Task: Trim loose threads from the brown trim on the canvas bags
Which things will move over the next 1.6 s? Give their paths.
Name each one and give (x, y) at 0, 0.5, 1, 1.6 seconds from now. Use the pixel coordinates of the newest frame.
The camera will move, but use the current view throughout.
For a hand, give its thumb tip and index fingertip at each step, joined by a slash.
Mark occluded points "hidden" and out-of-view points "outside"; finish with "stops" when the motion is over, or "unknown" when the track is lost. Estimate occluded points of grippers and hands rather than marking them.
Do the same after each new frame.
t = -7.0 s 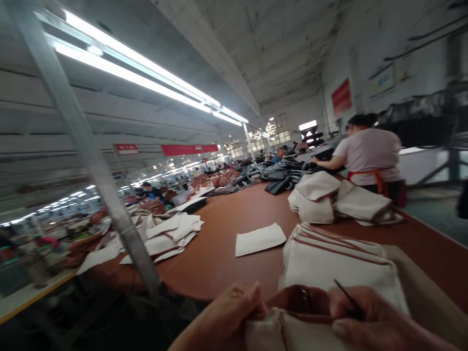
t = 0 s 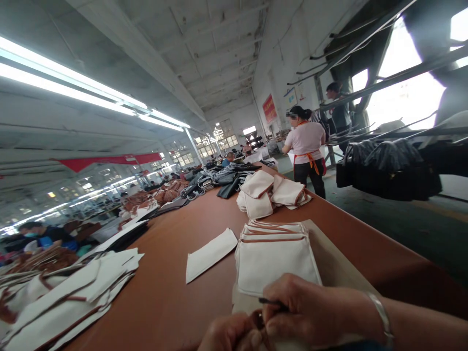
red-handled thread snips: (273, 303) (267, 244) (298, 214) (301, 214)
cream canvas bag with brown trim: (260, 333) (258, 272) (269, 192) (269, 192)
right hand: (275, 334)/(276, 333) (255, 245)/(257, 247) (285, 212)/(286, 214) (286, 214)/(286, 217)

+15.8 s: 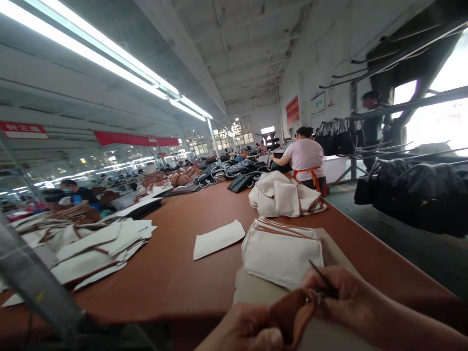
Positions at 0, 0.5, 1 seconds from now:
red-handled thread snips: (325, 280) (306, 254) (292, 290)
cream canvas bag with brown trim: (296, 322) (276, 331) (273, 327)
left hand: (287, 332)/outside outside (255, 321)/(252, 334)
right hand: (306, 309)/(308, 313) (293, 265)/(288, 253) (282, 325)/(288, 321)

